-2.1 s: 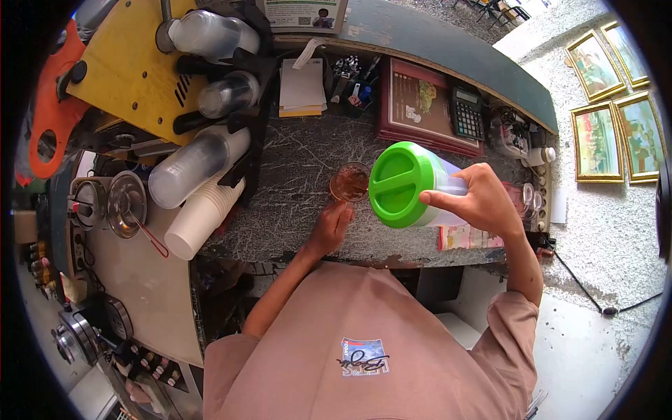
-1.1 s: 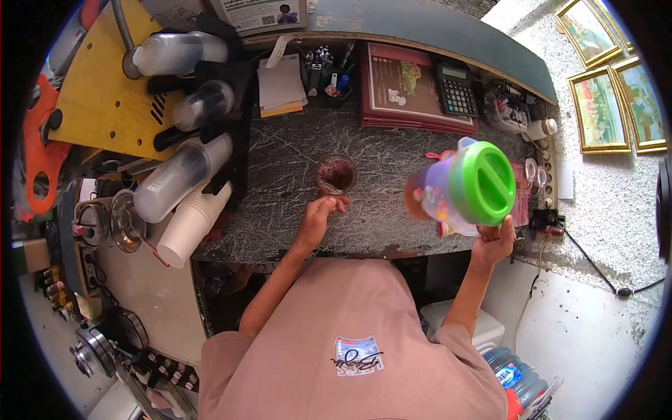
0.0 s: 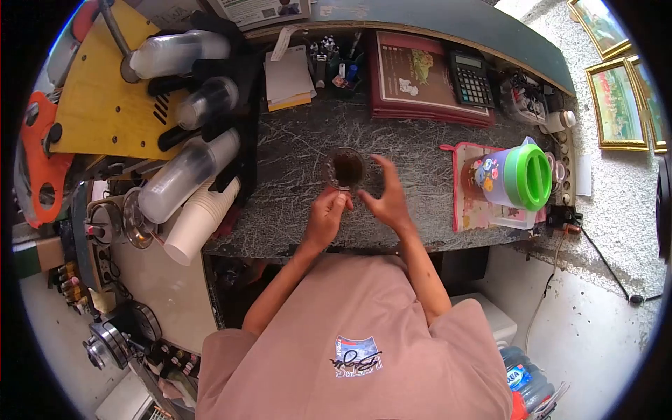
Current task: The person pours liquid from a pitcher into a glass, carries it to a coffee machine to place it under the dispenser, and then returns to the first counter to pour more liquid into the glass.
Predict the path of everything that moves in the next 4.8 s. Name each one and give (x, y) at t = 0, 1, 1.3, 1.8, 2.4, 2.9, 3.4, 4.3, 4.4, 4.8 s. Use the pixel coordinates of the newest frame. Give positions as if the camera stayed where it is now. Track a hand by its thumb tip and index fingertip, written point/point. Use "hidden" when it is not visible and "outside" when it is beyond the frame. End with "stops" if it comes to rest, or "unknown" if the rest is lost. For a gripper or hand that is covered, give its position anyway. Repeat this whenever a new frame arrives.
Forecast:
clear glass mug with handle: (346, 169) (267, 146) stops
clear glass mug with handle: (547, 167) (547, 167) (547, 167) (547, 167) (548, 170) (564, 236) (408, 236) (352, 179) stops
left hand: (342, 195)/(348, 207) (262, 169)/(272, 179) (260, 172)/(267, 169) (317, 204)/(317, 200) (353, 211)/(352, 208) (365, 215)/(365, 211) (369, 210)/(398, 189) (345, 128)/(371, 165) (345, 129)/(372, 165) (311, 153)/(334, 156)
right hand: (361, 189)/(373, 159) (271, 166)/(279, 129) (290, 171)/(301, 133) (491, 237)/(493, 236) (537, 180)/(535, 181) (554, 248)/(557, 249) (417, 251)/(411, 235) (366, 188)/(339, 199) (366, 188)/(339, 201) (441, 209)/(439, 209)

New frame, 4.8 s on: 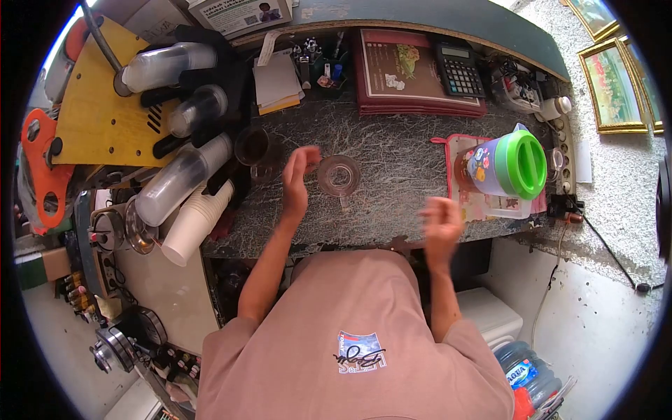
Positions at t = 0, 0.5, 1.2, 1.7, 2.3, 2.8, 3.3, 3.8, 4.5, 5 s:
plastic pitcher with green lid: (503, 166) (502, 166) (432, 170) (407, 172) (402, 169) (404, 168) (402, 168) stops
left hand: (297, 153)/(321, 154) (340, 203)/(351, 205) (341, 203)/(345, 212) stops
right hand: (431, 202)/(429, 202) (535, 196)/(519, 193) (464, 177)/(472, 189) (409, 186)/(433, 184) (393, 184)/(421, 177) (400, 184)/(425, 174) (396, 184)/(422, 172) (398, 183)/(427, 170) (393, 183)/(427, 173) (392, 182)/(428, 173)

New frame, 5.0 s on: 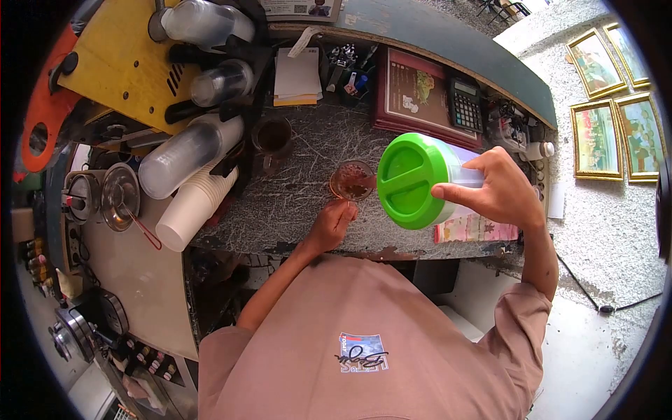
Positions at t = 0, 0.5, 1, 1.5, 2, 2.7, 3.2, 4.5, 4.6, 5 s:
plastic pitcher with green lid: (426, 182) (425, 182) (422, 183) (452, 182) (495, 182) stops
clear glass mug with handle: (353, 181) (352, 180) (352, 181) (355, 181) (358, 181) (358, 181) (356, 183) (142, 325) (136, 330) (128, 348)
left hand: (352, 207)/(350, 217) (352, 208)/(351, 218) (351, 209)/(350, 218) (351, 207)/(349, 218) (351, 207)/(349, 218) (352, 210)/(347, 208) (367, 199)/(343, 162) (161, 320)/(137, 312) (152, 324)/(132, 319) (138, 339)/(128, 342)
right hand: (437, 193)/(457, 191) (436, 194)/(459, 192) (436, 195)/(453, 194) (502, 195)/(490, 208) (520, 209)/(511, 207) (489, 214)/(495, 219) (341, 195)/(351, 164) (169, 319)/(148, 299) (161, 323)/(142, 304) (149, 342)/(130, 330)

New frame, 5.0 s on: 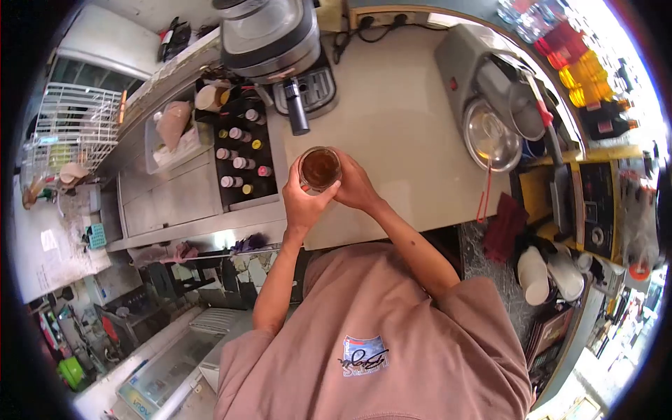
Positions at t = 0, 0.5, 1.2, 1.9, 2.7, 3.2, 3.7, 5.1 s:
clear glass mug with handle: (319, 169) (282, 150) (287, 142) (290, 140) (295, 138) stops
left hand: (337, 182)/(309, 153) (300, 159)/(275, 137) (306, 154)/(277, 135) (301, 161)/(281, 136) (294, 161)/(294, 137) (296, 166)/(297, 144) (353, 223)/(354, 219) (511, 313)/(526, 288)
right hand: (319, 186)/(326, 149) (292, 167)/(289, 143) (297, 160)/(292, 138) (301, 161)/(301, 132) (309, 160)/(311, 131) (318, 163)/(321, 136) (414, 236)/(419, 222) (511, 302)/(528, 293)

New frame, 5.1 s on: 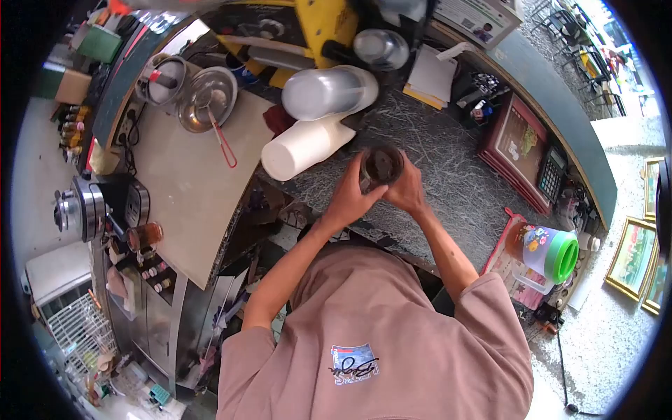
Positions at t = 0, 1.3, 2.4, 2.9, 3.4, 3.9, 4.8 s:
clear glass mug with handle: (382, 166) (170, 247) (175, 254) (176, 251) (174, 249) stops
left hand: (385, 188)/(367, 149) (176, 260)/(160, 250) (190, 267)/(171, 263) (189, 265)/(173, 258) (179, 265)/(167, 255) (175, 263)/(168, 253) (246, 222)/(240, 222)
right hand: (374, 178)/(384, 149) (174, 258)/(163, 241) (180, 260)/(160, 248) (180, 258)/(163, 244) (182, 255)/(164, 240) (181, 256)/(164, 239) (255, 215)/(254, 203)

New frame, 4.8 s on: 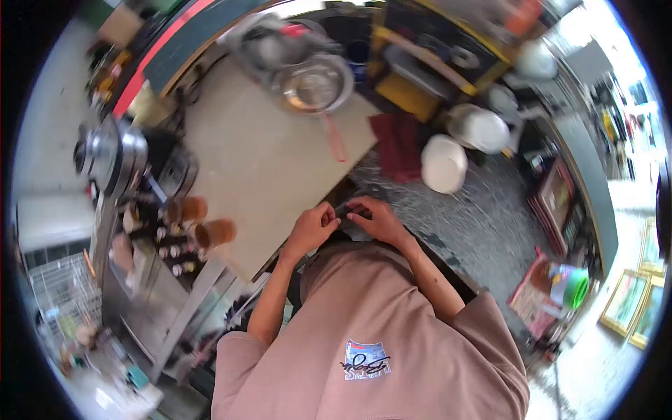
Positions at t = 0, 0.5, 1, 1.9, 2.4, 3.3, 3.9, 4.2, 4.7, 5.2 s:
plastic pitcher with green lid: (561, 283) (561, 283) (561, 283) (561, 283) (561, 283) (561, 283) (561, 284) (560, 282) (535, 275) (538, 265)
clear glass mug with handle: hidden hidden (563, 305) (520, 328) (516, 256) (516, 234) (514, 233) stops
left hand: (338, 221)/(330, 219) (470, 247)/(470, 242) (485, 261)/(482, 257) (491, 262)/(489, 259) (524, 231)/(531, 242) (536, 215)/(534, 222) (507, 251)/(504, 256) (508, 251)/(502, 257) (507, 249)/(498, 253) (503, 250)/(496, 252)
right hand: (351, 216)/(350, 203) (518, 284)/(518, 281) (557, 309)/(557, 311) (514, 332)/(514, 333) (520, 265)/(513, 263) (504, 250)/(484, 253) (566, 308)/(554, 310) (569, 305)/(557, 313) (562, 293)/(555, 303) (562, 277)/(555, 284)

